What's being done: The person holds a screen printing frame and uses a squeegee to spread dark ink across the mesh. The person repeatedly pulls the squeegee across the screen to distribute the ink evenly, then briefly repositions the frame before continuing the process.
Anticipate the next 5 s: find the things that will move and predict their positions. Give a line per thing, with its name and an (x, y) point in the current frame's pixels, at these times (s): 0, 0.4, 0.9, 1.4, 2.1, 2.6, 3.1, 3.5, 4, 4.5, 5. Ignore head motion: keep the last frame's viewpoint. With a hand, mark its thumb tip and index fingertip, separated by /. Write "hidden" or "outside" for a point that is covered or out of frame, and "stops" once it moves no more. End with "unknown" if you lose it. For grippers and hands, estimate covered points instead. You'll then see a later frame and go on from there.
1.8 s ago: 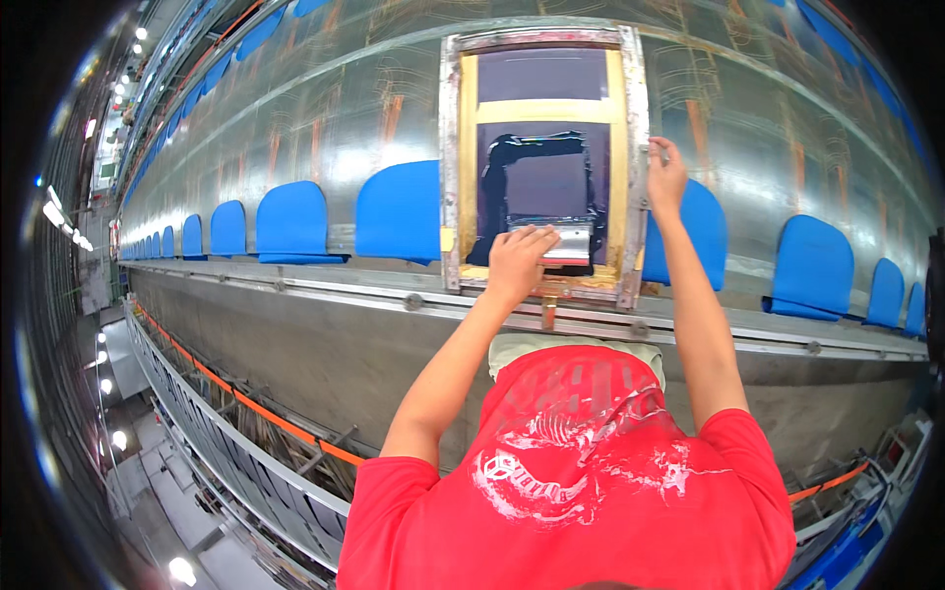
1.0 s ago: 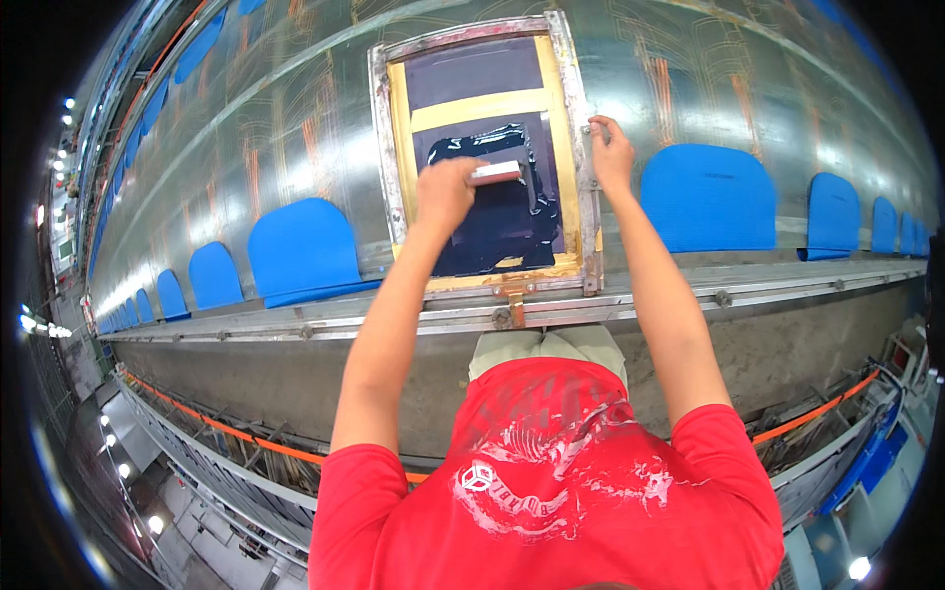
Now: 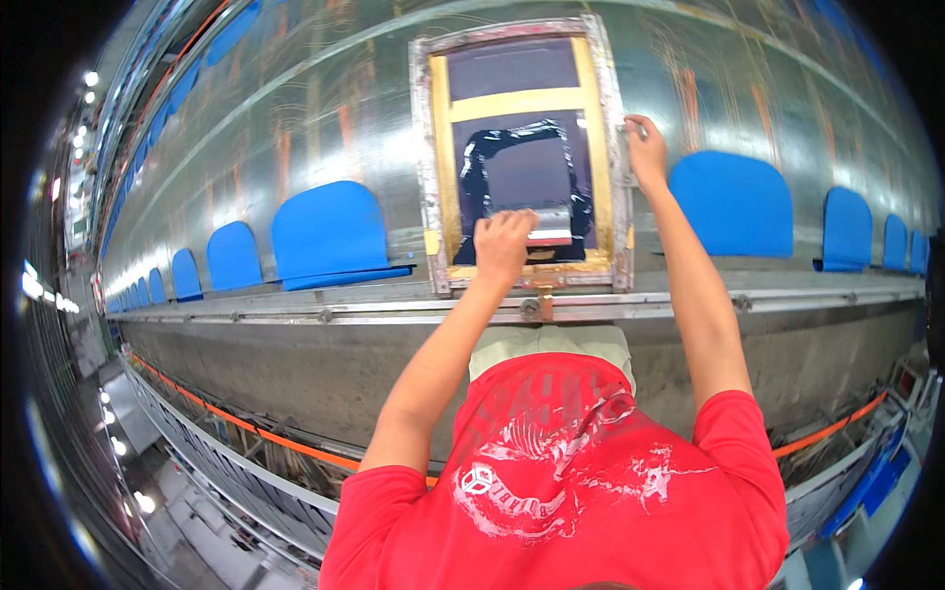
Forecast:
screen printing frame: (521, 152) (410, 154) (366, 168) (373, 171) (377, 173) (314, 178) (266, 202) (271, 201) (273, 200) (275, 201) (209, 225)
metal-handled squeegee: (534, 227) (423, 235) (372, 273) (364, 171) (372, 215) (321, 249) (273, 284) (256, 206) (265, 214) (269, 262) (220, 271)
left hand: (519, 231)/(533, 220) (416, 253)/(423, 229) (366, 287)/(372, 268) (351, 176)/(362, 164) (358, 218)/(368, 212) (315, 261)/(316, 241) (270, 293)/(271, 279) (249, 212)/(256, 201) (258, 219)/(264, 211) (265, 267)/(267, 257) (218, 281)/(218, 267)
right hand: (627, 122)/(625, 119) (512, 111)/(513, 109) (454, 132)/(457, 128) (458, 130)/(461, 127) (463, 134)/(466, 133) (377, 131)/(382, 128) (310, 169)/(314, 164) (312, 169)/(320, 164) (317, 168)/(324, 163) (313, 158)/(319, 152) (229, 200)/(233, 195)

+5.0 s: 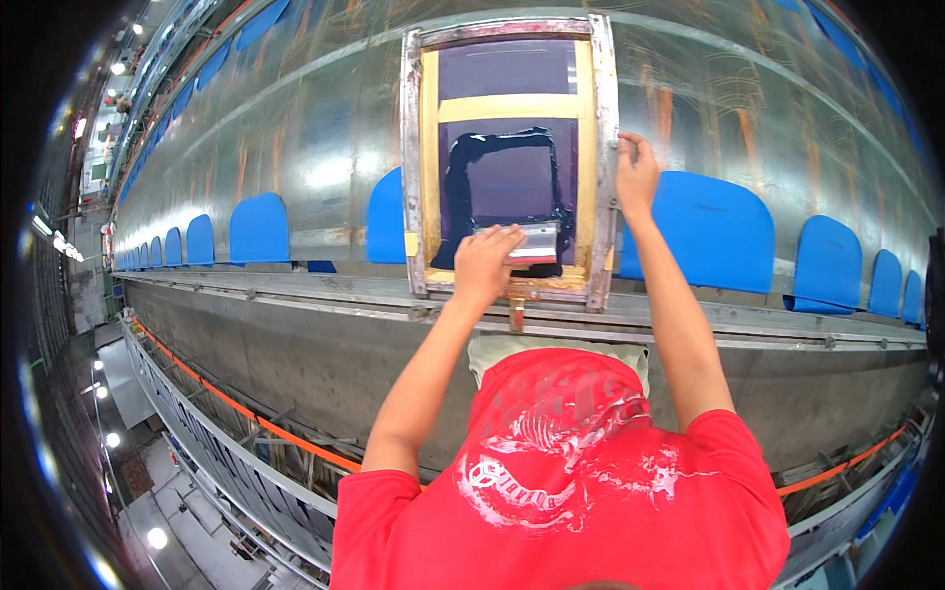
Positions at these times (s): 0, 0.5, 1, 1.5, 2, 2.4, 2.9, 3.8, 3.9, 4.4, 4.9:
screen printing frame: (509, 156) (491, 165) (489, 166) (491, 169) (451, 158) (310, 177) (287, 191) (294, 190) (294, 190) (299, 191) (241, 197)
metal-handled squeegee: (520, 243) (484, 272) (491, 201) (494, 179) (453, 228) (302, 239) (276, 256) (280, 233) (280, 207) (283, 243) (242, 247)
left hand: (501, 258)/(521, 234) (471, 283)/(488, 265) (470, 203)/(487, 193) (474, 184)/(491, 176) (442, 244)/(452, 220) (295, 247)/(297, 233) (270, 270)/(273, 256) (274, 231)/(279, 225) (274, 209)/(280, 202) (280, 245)/(283, 238) (239, 255)/(240, 241)
right hand: (624, 141)/(623, 137) (599, 144)/(597, 143) (597, 148)/(597, 147) (597, 147)/(597, 145) (554, 117)/(557, 115) (366, 135)/(370, 131) (332, 161)/(335, 157) (338, 168)/(343, 163) (338, 165)/(343, 160) (341, 156)/(347, 151) (269, 169)/(272, 164)

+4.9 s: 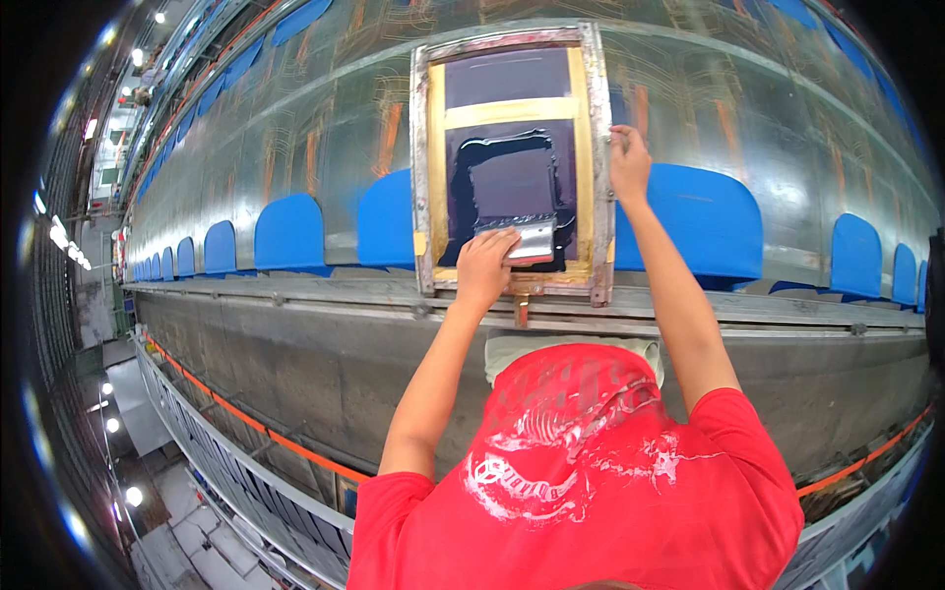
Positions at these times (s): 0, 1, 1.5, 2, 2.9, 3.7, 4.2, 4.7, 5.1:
screen printing frame: (511, 161) (456, 174) (455, 177) (455, 174) (348, 190) (345, 188) (347, 188) (259, 202) (246, 207)
metal-handled squeegee: (517, 243) (450, 177) (452, 166) (450, 248) (335, 264) (335, 192) (326, 254) (239, 233) (237, 219)
left hand: (503, 256)/(517, 233) (434, 183)/(447, 173) (433, 172)/(446, 163) (442, 259)/(449, 240) (327, 275)/(335, 260) (324, 195)/(334, 188) (319, 256)/(323, 248) (242, 246)/(240, 251) (240, 229)/(237, 218)
right hand: (616, 133)/(615, 129) (548, 149)/(551, 146) (548, 148)/(550, 146) (548, 129)/(552, 125) (409, 159)/(415, 154) (405, 159)/(410, 154) (403, 143)/(410, 138) (292, 174)/(299, 171) (276, 188)/(281, 184)

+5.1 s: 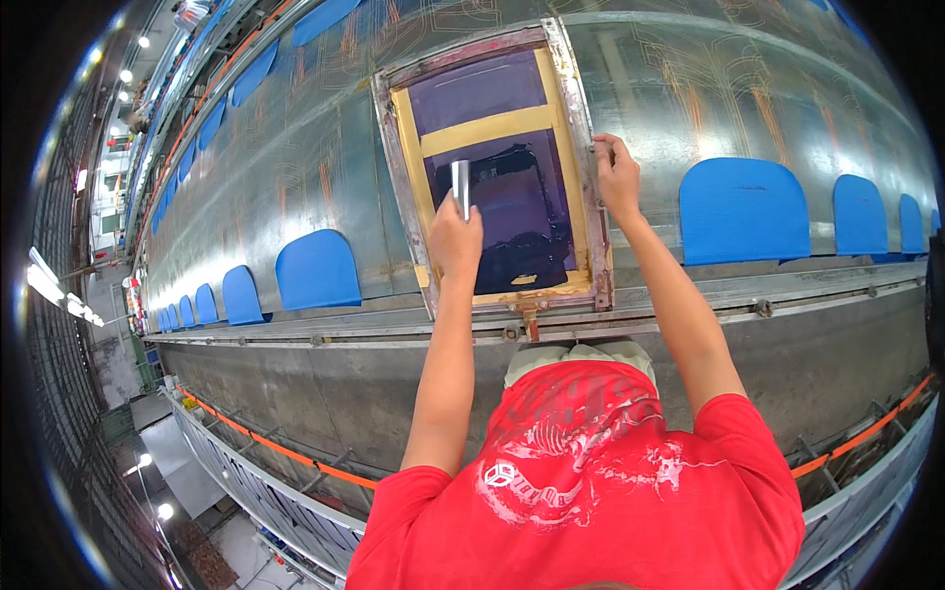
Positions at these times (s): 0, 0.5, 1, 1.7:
metal-handled squeegee: (461, 195) (495, 274) (492, 178) (508, 226)
left hand: (474, 212)/(459, 194) (479, 286)/(489, 266) (471, 183)/(484, 172) (487, 229)/(501, 220)

